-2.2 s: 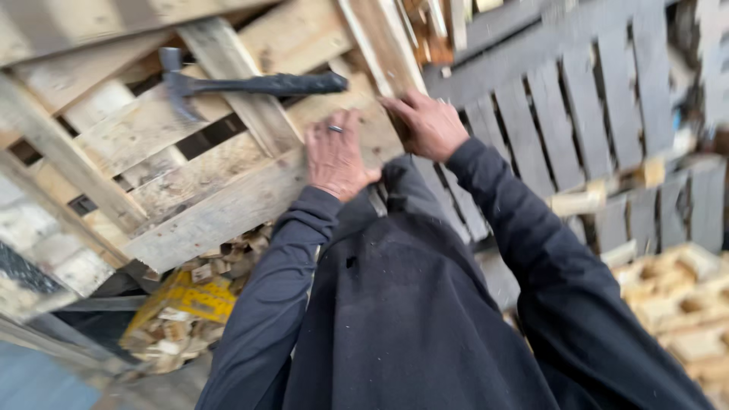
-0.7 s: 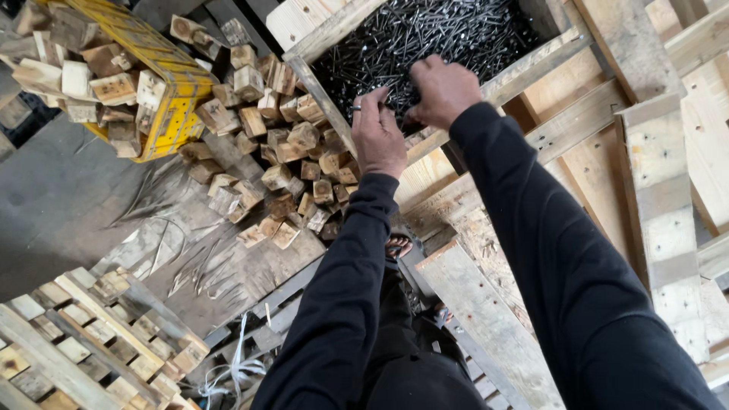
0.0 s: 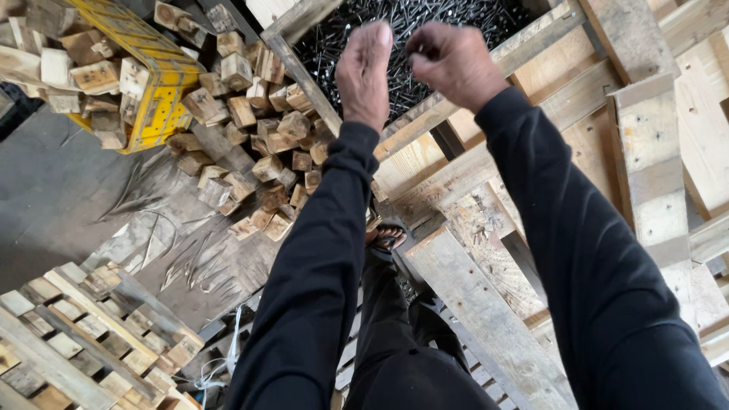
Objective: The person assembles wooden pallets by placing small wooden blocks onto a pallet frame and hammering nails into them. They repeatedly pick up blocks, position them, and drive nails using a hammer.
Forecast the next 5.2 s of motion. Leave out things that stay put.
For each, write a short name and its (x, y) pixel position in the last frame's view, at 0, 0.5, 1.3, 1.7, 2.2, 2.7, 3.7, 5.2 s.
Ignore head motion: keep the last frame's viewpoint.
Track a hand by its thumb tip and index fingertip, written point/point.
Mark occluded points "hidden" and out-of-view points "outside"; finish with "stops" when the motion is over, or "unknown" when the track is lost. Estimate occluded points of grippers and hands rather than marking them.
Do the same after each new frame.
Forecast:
black claw hammer: (572, 320) (572, 320) (572, 320) (572, 320) (572, 320) (572, 320) (572, 320) outside
handful of nails: hidden (354, 49) (373, 90) (372, 91) (347, 78) (369, 90) (537, 334) (529, 395)
left hand: (379, 29)/(386, 28) (319, 17)/(360, 32) (336, 64)/(356, 64) (345, 58)/(364, 57) (326, 51)/(348, 56) (332, 53)/(361, 65) (548, 327)/(541, 327) (535, 406)/(536, 399)
right hand: (415, 59)/(413, 54) (404, 55)/(407, 39) (404, 69)/(404, 66) (402, 40)/(405, 41) (400, 79)/(408, 62) (399, 51)/(400, 50) (544, 339)/(549, 333) outside

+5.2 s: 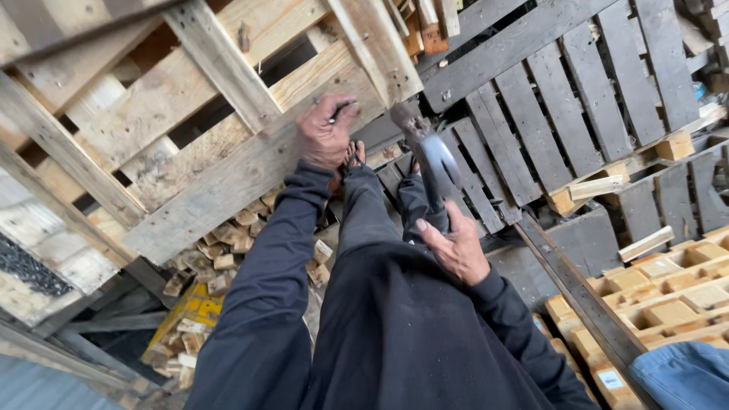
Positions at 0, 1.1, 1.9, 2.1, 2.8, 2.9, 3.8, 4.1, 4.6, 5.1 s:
black claw hammer: (433, 182) (475, 129) (629, 296) (487, 119) (431, 148) (408, 157) (404, 145) (398, 154) (400, 157) (414, 160)
handful of nails: (337, 113) (329, 76) (328, 74) (331, 74) (316, 65) (313, 65) (336, 125) (321, 121) (322, 113) (319, 80)
weathered gray wooden plank: (256, 169) (251, 168) (250, 171) (249, 169) (245, 168) (246, 166) (241, 172) stops
left hand: (356, 102)/(349, 99) (332, 75)/(333, 60) (337, 67)/(337, 64) (337, 67)/(336, 63) (322, 61)/(328, 67) (319, 55)/(327, 63) (316, 93)/(322, 101) (303, 89)/(314, 104) (330, 97)/(336, 91) (352, 79)/(349, 71)
right hand: (422, 224)/(433, 220) (463, 185)/(460, 200) (477, 197)/(470, 188) (468, 179)/(468, 188) (427, 192)/(437, 194) (413, 181)/(421, 188) (412, 185)/(419, 188) (402, 192)/(404, 192) (404, 199)/(402, 203) (415, 197)/(418, 205)

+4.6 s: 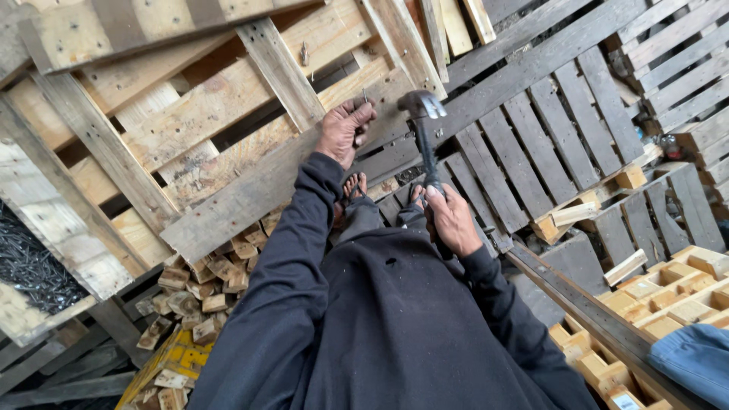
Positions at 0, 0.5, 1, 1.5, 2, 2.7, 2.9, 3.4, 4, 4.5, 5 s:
black claw hammer: (427, 154) (438, 158) (444, 132) (468, 100) (547, 41) (685, 146) (439, 136) (364, 61) (364, 29) stops
handful of nails: (359, 120) (356, 95) (360, 89) (332, 81) (328, 80) (328, 77) hidden hidden hidden hidden hidden
weathered gray wooden plank: (290, 169) (290, 169) (290, 169) (280, 169) (280, 169) (280, 171) (274, 173) (272, 162) (272, 162) (285, 159) (280, 151)
left hand: (368, 105)/(371, 102) (384, 93)/(381, 87) (386, 87)/(383, 74) (337, 72)/(332, 72) (332, 72)/(325, 68) (331, 73)/(326, 60) (331, 74)/(328, 64) (299, 186)/(310, 190) (231, 212)/(243, 224) (306, 190)/(250, 157) (291, 176)/(239, 138)
right hand: (430, 191)/(426, 198) (438, 192)/(439, 201) (443, 177)/(442, 180) (470, 151)/(468, 162) (539, 123)/(514, 121) (572, 121)/(542, 114) (445, 163)/(448, 174) (405, 94)/(424, 73) (382, 123)/(373, 122) (355, 184)/(347, 142) (305, 162)/(292, 133)

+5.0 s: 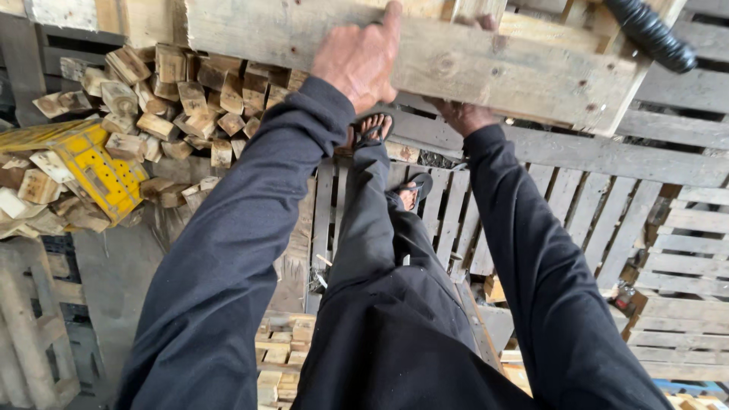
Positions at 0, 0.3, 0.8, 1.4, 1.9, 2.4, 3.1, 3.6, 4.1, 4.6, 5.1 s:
black claw hammer: (632, 17) (632, 17) (632, 17) (632, 17) outside (595, 96) (478, 176) (498, 169) (642, 239) outside outside
handful of nails: hidden hidden hidden (366, 154) (404, 149) (400, 144) (415, 42) (423, 47) (415, 17) outside outside
left hand: (392, 94)/(384, 0) (393, 96)/(373, 8) (404, 101)/(394, 12) (363, 127)/(381, 120) (399, 123)/(403, 115) (396, 120)/(395, 125) (450, 61)/(449, 53) (454, 73)/(452, 70) (448, 17)/(452, 17) outside outside
right hand: (412, 91)/(426, 49) (436, 77)/(404, 67) (442, 73)/(415, 62) (502, 154)/(510, 132) (619, 44)/(655, 13) (575, 176)/(585, 168) (453, 216)/(453, 225) (466, 217)/(463, 222) (531, 292)/(520, 254) (711, 348)/(677, 291) outside/(721, 321)

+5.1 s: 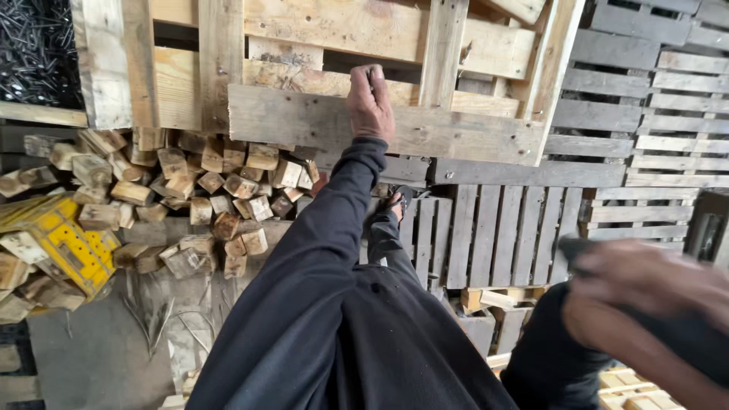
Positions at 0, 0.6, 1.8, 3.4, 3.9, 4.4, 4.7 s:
black claw hammer: (678, 330) (661, 343) (435, 183) (439, 189) (478, 196) (527, 180) (478, 206)
handful of nails: (370, 80) (369, 90) (343, 142) (364, 111) (363, 109) hidden hidden
left hand: (377, 70)/(375, 74) (375, 74)/(373, 75) (334, 112)/(342, 107) (387, 123)/(388, 118) (385, 118)/(388, 114) (346, 63)/(352, 56) (343, 63)/(346, 54)
right hand: (629, 291)/(611, 283) (573, 262)/(559, 259) (430, 208)/(430, 219) (433, 226)/(432, 234) (467, 236)/(460, 235) (498, 237)/(488, 238) (440, 220)/(433, 228)

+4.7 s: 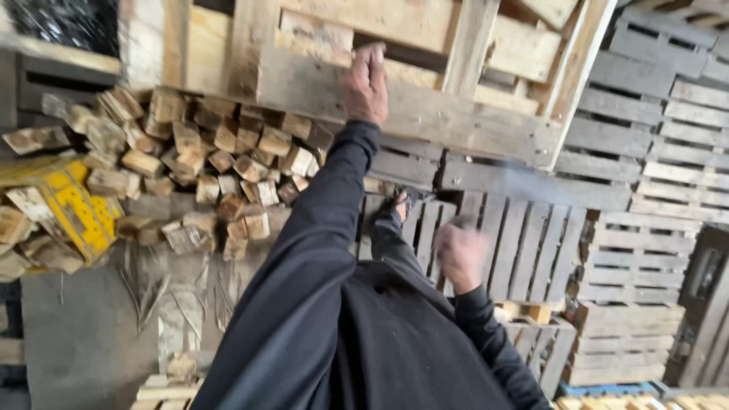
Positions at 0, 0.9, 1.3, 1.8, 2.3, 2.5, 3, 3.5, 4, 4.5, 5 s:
black claw hammer: (496, 205) (588, 270) (444, 167) (411, 11) (424, 21) (424, 21) (424, 21) (424, 21) (425, 19) (426, 43) (399, 143)
handful of nails: hidden (375, 63) hidden hidden hidden hidden (266, 79) (280, 119) (292, 156) (278, 100) (284, 91)
weathered gray wooden plank: (410, 108) (411, 111) (418, 105) (394, 106) (416, 100) (412, 99) (405, 100) (386, 96) stops
left hand: (377, 52)/(381, 44) (383, 54)/(383, 51) (389, 51)/(389, 48) (247, 78)/(244, 76) (279, 76)/(277, 90) (285, 71)/(282, 86) (281, 73)/(277, 92) (238, 88)/(246, 93) (281, 138)/(291, 135) (294, 86)/(293, 87) (314, 85)/(311, 78)
right hand: (456, 216)/(447, 224) (484, 262)/(480, 244) (442, 194)/(436, 208) (444, 34)/(453, 12) (344, 127)/(331, 108) (325, 113)/(321, 93) (326, 114)/(315, 101) (328, 165)/(328, 121) (455, 53)/(462, 25) (430, 108)/(436, 103) (404, 195)/(410, 195)

